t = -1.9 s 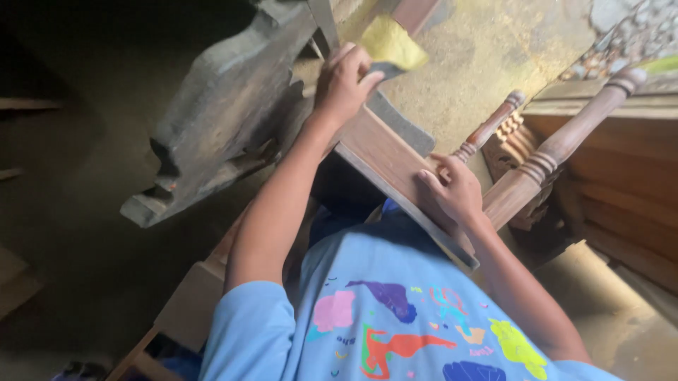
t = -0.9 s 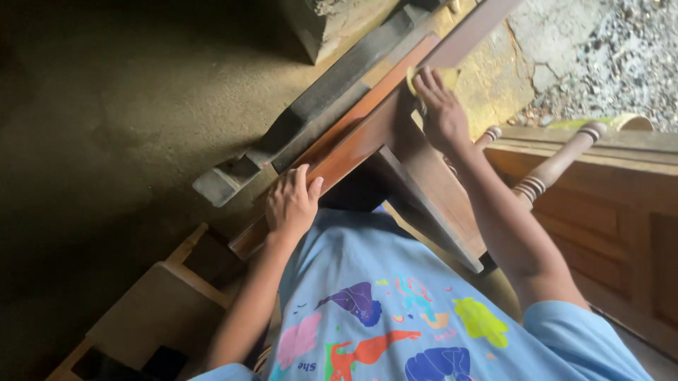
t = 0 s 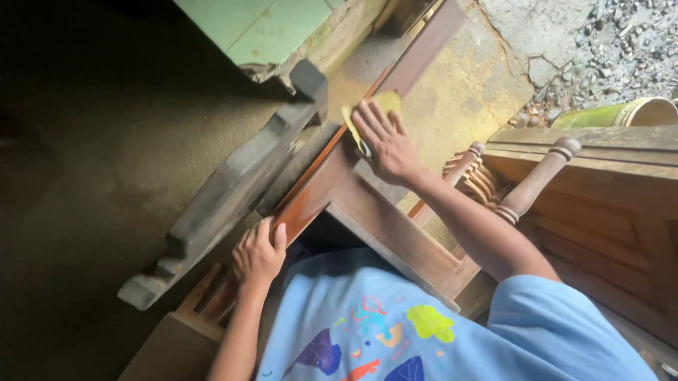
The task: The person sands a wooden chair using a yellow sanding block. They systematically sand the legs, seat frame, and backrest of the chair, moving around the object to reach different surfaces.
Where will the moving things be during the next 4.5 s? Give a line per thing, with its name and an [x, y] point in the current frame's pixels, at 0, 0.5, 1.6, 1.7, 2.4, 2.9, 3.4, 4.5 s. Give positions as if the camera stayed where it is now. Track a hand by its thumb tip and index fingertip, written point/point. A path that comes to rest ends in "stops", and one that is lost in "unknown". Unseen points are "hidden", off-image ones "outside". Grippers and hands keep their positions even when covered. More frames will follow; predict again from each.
yellow sandpaper block: [372, 116] [434, 36] [351, 140] [373, 115] [371, 120] [379, 117] [439, 39] [372, 111]
left hand: [282, 226]/[271, 219] [284, 225]/[272, 219] [282, 231]/[266, 228] [280, 230]/[265, 228] [261, 237]/[222, 239] [230, 210]/[198, 191] [226, 211]/[197, 191] [217, 216]/[184, 196]
right hand: [383, 122]/[371, 95] [423, 64]/[420, 32] [375, 145]/[353, 126] [389, 132]/[363, 115] [381, 135]/[370, 110] [383, 136]/[375, 105] [426, 66]/[427, 38] [371, 138]/[354, 111]

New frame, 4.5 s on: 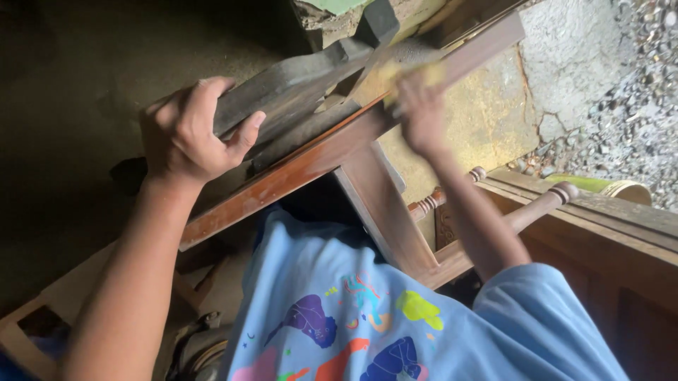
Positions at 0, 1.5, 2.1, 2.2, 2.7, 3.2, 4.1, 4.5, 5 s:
yellow sandpaper block: [416, 85] [491, 34] [457, 60] [414, 102] [482, 54] [455, 76] [460, 66] [450, 63] [454, 61]
right hand: [406, 111]/[399, 79] [461, 59]/[461, 35] [444, 88]/[438, 72] [409, 121]/[418, 93] [460, 91]/[486, 61] [440, 107]/[435, 96] [446, 99]/[441, 80] [453, 88]/[447, 75] [452, 83]/[458, 52]

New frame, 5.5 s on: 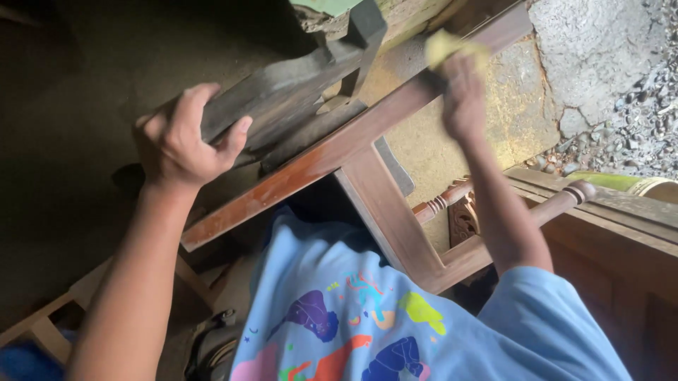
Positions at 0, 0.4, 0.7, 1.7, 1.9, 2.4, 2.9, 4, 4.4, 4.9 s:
yellow sandpaper block: [456, 52] [462, 46] [339, 130] [365, 123] [390, 111] [305, 161] [310, 153] [343, 177] [268, 197] [279, 193]
left hand: [246, 118]/[215, 87] [240, 122]/[208, 95] [230, 127]/[197, 102] [213, 243]/[181, 227] [197, 249]/[158, 242] [200, 250]/[165, 229] [199, 249]/[169, 227] [199, 250]/[175, 228] stops
right hand: [445, 83]/[442, 70] [445, 84]/[444, 60] [355, 152]/[342, 129] [377, 139]/[375, 137] [378, 133]/[379, 135] [296, 187]/[297, 172] [309, 177]/[314, 163] [334, 201]/[319, 175] [279, 218]/[257, 209] [270, 217]/[258, 206]

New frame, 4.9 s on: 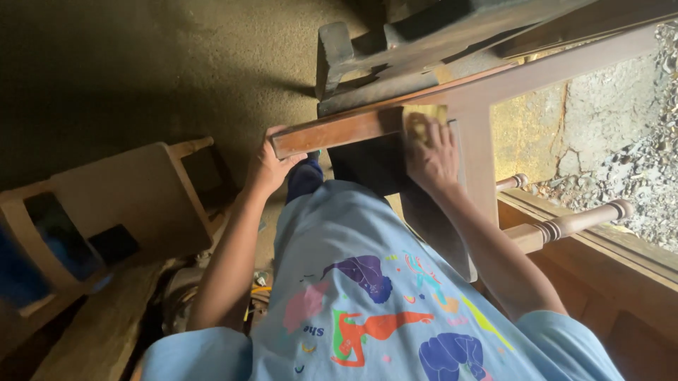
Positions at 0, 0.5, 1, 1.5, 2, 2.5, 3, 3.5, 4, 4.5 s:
yellow sandpaper block: [425, 120] [366, 124] [290, 137] [339, 122] [349, 119] [274, 135] [312, 120] [388, 115] [388, 115] [289, 133]
left hand: [305, 156]/[284, 128] [295, 150]/[286, 120] [280, 151]/[285, 122] stops
right hand: [400, 143]/[395, 128] [362, 144]/[347, 124] [290, 158]/[275, 139] [330, 146]/[318, 127] [337, 146]/[334, 122] [272, 160]/[254, 144] [315, 156]/[295, 135] [346, 151]/[358, 122] [352, 150]/[359, 122] [284, 148]/[278, 131]

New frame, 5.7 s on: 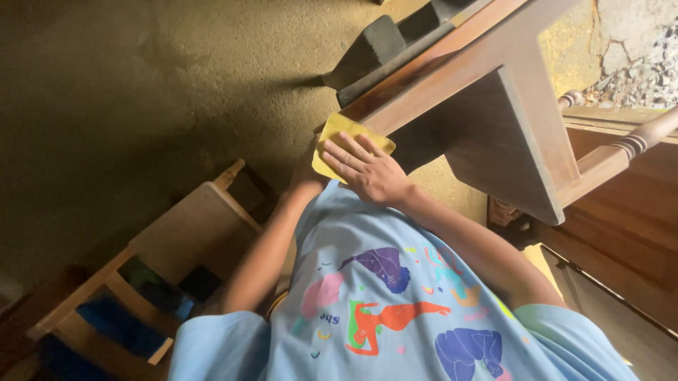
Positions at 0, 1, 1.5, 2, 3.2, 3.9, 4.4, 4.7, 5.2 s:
yellow sandpaper block: [350, 148] [402, 91] [460, 67] [457, 89] [454, 69] [382, 117] [391, 112] [450, 64] [377, 98]
left hand: [349, 164]/[337, 135] [348, 164]/[336, 133] [349, 164]/[340, 132] [361, 163]/[348, 126] [382, 125]/[374, 112] [365, 121]/[362, 111] [299, 116]/[324, 107] [299, 121]/[324, 112] [306, 120]/[328, 114]
right hand: [356, 173]/[335, 147] [395, 138]/[387, 112] [434, 109]/[432, 81] [432, 114]/[448, 81] [430, 102]/[456, 66] [384, 135]/[390, 99] [376, 140]/[370, 118] [413, 109]/[407, 81] [383, 124]/[367, 108]

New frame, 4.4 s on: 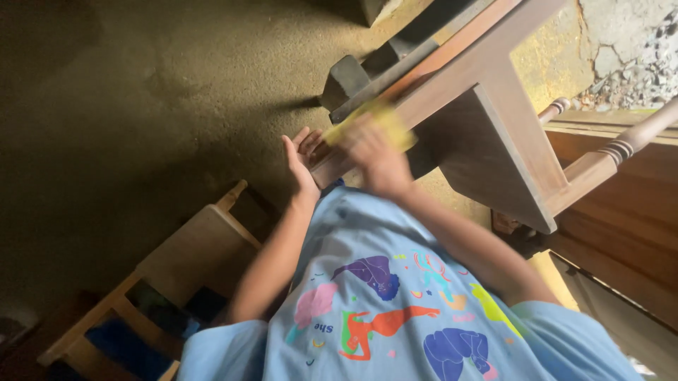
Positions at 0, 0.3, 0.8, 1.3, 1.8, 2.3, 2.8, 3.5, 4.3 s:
yellow sandpaper block: [370, 129] [421, 82] [355, 117] [441, 83] [342, 163] [322, 176] [413, 105] [551, 145] [512, 82]
left hand: [285, 136]/[310, 126] [286, 141]/[311, 130] [293, 140]/[316, 132] [289, 136]/[305, 125] [282, 183]/[308, 149] [276, 179]/[314, 148] [379, 146]/[363, 128] [420, 118]/[402, 102] [419, 116]/[401, 103]
right hand: [357, 156]/[350, 136] [390, 125]/[382, 99] [363, 141]/[347, 127] [464, 104]/[452, 79] [367, 178]/[341, 168] [343, 195]/[314, 187] [439, 126]/[411, 103] [532, 175]/[539, 141] [510, 116]/[512, 97]

